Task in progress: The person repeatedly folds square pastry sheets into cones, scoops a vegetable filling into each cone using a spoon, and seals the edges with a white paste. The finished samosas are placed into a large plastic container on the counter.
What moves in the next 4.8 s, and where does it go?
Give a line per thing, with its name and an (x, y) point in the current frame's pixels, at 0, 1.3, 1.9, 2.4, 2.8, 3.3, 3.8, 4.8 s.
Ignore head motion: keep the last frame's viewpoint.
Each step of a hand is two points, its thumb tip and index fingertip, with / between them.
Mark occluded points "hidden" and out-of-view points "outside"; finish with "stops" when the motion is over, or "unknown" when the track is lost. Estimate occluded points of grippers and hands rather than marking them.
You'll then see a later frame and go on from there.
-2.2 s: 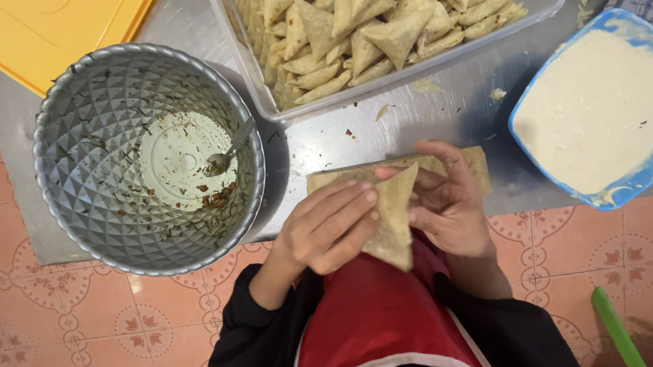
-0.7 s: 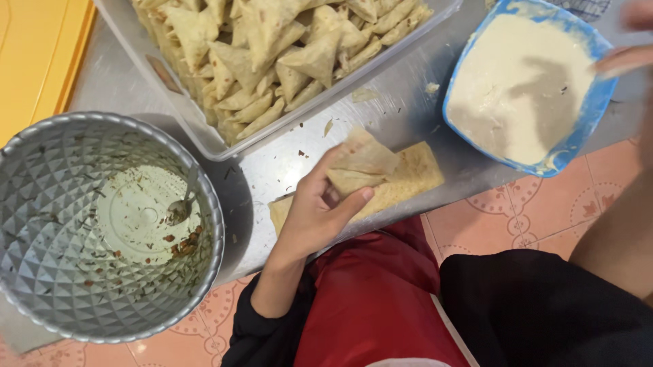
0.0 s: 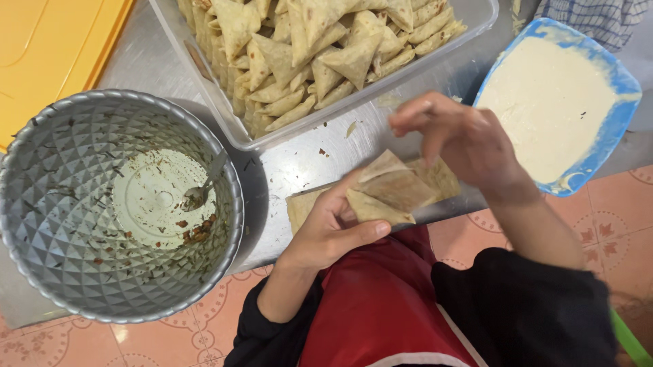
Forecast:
folded triangular samosa: (386, 192) (379, 182) (361, 196) (361, 209) (345, 188) outside hidden hidden
pastry sheet samosa wrapper: hidden hidden hidden hidden hidden (378, 192) (378, 192) (349, 212)
left hand: (385, 225)/(384, 159) (373, 196)/(377, 156) (377, 211)/(355, 170) (373, 228)/(384, 221) (361, 196)/(324, 155) (303, 182)/(302, 172) (313, 201)/(304, 190) (353, 233)/(336, 209)
right hand: (470, 121)/(420, 171) (395, 183)/(428, 140) (404, 204)/(442, 159) (412, 210)/(401, 154) (397, 203)/(413, 171) outside (427, 157)/(426, 115) (358, 217)/(362, 183)

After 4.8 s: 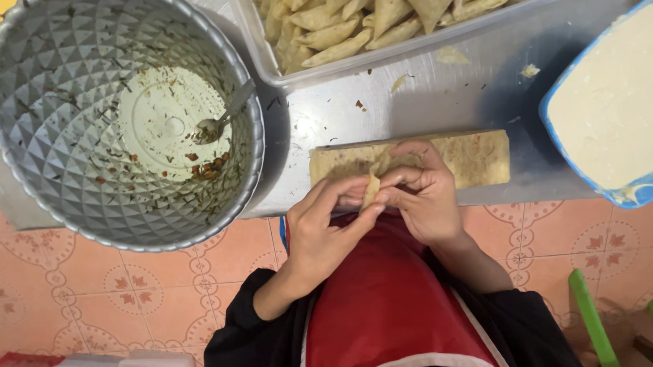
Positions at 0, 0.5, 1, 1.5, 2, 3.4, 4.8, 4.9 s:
pastry sheet samosa wrapper: (377, 180) (402, 180) (468, 153) (478, 123) (445, 172) (46, 267) (106, 312) (112, 307)
metal spoon: (225, 117) (225, 117) (225, 117) (225, 117) (225, 117) (201, 155) (217, 174) (211, 181)
large silver faceted bowl: (131, 122) (131, 122) (131, 122) (131, 122) (131, 122) (131, 122) (117, 161) (124, 159)
left hand: (378, 205)/(365, 176) (336, 181)/(326, 161) (472, 186)/(466, 115) (439, 144)/(441, 114) (402, 199)/(403, 177) (99, 235)/(65, 238) (129, 247)/(97, 258) (133, 241)/(101, 254)
right hand: (382, 188)/(394, 151) (411, 177)/(430, 167) (479, 154)/(531, 111) (494, 113)/(547, 56) (444, 178)/(493, 117) (221, 104)/(192, 130) (248, 168)/(238, 170) (239, 174)/(233, 177)

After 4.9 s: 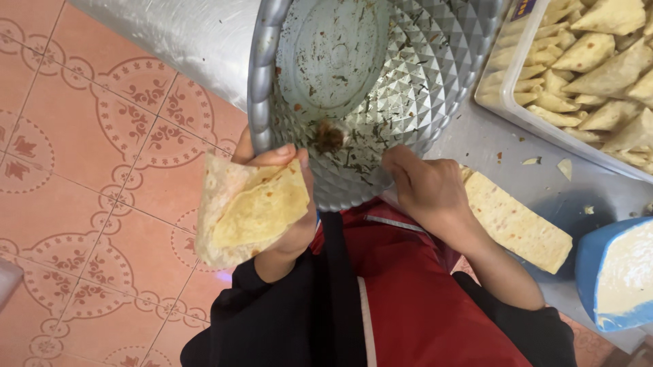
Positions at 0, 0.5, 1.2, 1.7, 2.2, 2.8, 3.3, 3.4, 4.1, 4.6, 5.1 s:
pastry sheet samosa wrapper: (252, 209) (230, 139) (215, 106) (210, 111) (208, 106) (332, 106) (207, 95) (206, 96) (210, 100) (205, 93) (198, 97)
metal spoon: (357, 144) (351, 169) (357, 78) (332, 109) (372, 105) (438, 131) (320, 48) (325, 84) (383, 38) (354, 130) (350, 167)
large silver faceted bowl: (371, 80) (371, 73) (384, 74) (380, 70) (387, 76) (387, 76) (387, 76) (387, 76) (379, 83) (381, 82) (379, 77)
left hand: (299, 153)/(278, 145) (280, 109)/(258, 103) (265, 94)/(238, 87) (260, 94)/(235, 88) (275, 105)/(248, 84) (381, 151)/(370, 99) (275, 114)/(236, 78) (273, 113)/(232, 75) (279, 103)/(252, 81) (264, 87)/(225, 66) (260, 88)/(227, 67)
right hand: (397, 164)/(390, 162) (403, 182)/(400, 182) (404, 93)/(397, 93) (379, 135)/(364, 132) (424, 138)/(427, 132) (487, 189)/(482, 188) (390, 59)/(371, 51) (400, 71)/(372, 67) (435, 63)/(413, 55) (412, 153)/(385, 140) (401, 183)/(383, 174)

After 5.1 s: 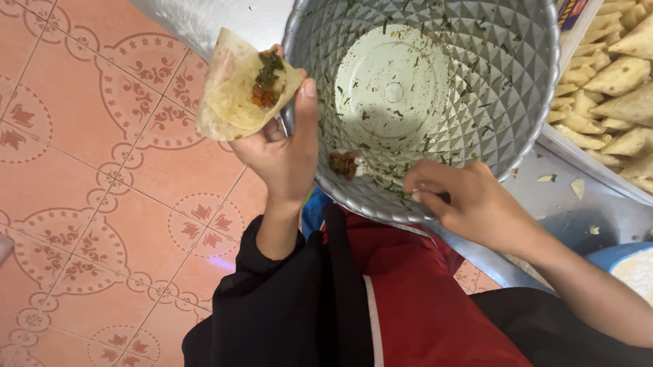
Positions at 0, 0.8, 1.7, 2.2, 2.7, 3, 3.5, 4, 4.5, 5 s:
pastry sheet samosa wrapper: (247, 89) (411, 152) (389, 149) (500, 214) (526, 225) (534, 219) (536, 217) (531, 228) (547, 222) (528, 219)
metal spoon: (374, 174) (487, 188) (456, 113) (416, 118) stops
left hand: (308, 87)/(279, 63) (438, 206)/(442, 144) (423, 176)/(432, 143) (474, 255)/(493, 209) (535, 256)/(561, 243) (540, 287)/(602, 267) (527, 245)/(542, 217) (504, 241)/(519, 235) (527, 264)/(548, 243) (516, 238)/(523, 229)
right hand: (425, 197)/(408, 186) (541, 222)/(558, 237) (488, 156)/(495, 145) (508, 255)/(508, 214) (504, 255)/(518, 221) (508, 241)/(518, 222) (537, 237)/(567, 209) (534, 235)/(556, 214) (522, 257)/(599, 233) (521, 252)/(590, 241)

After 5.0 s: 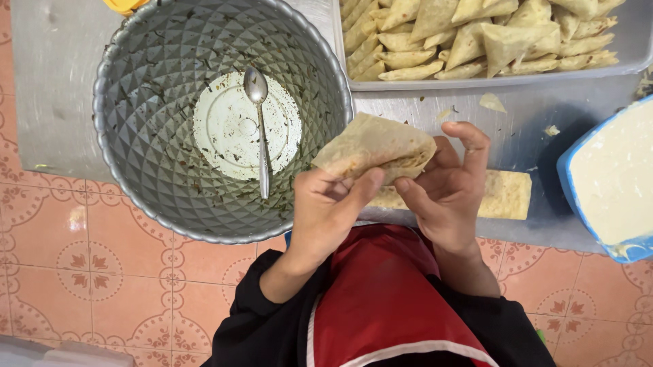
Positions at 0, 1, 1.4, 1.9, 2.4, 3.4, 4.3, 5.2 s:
pastry sheet samosa wrapper: (375, 151) (441, 188) (450, 228) (490, 183) (505, 201) (475, 192) outside hidden
metal spoon: (260, 128) (260, 128) (260, 128) (260, 128) (260, 128) (260, 128) (260, 128) (258, 145)
large silver faceted bowl: (225, 118) (225, 118) (225, 118) (225, 118) (225, 118) (225, 118) (225, 118) (253, 167)
left hand: (375, 175)/(379, 163) (422, 210)/(413, 192) (460, 247)/(492, 207) (498, 210)/(495, 166) (495, 229)/(503, 179) (477, 206)/(492, 174) (236, 225)/(240, 221) (228, 265)/(210, 247)
right hand: (398, 182)/(449, 130) (442, 209)/(499, 175) (462, 244)/(472, 224) outside (589, 167)/(503, 179) (494, 195)/(531, 171) outside (253, 212)/(236, 184)

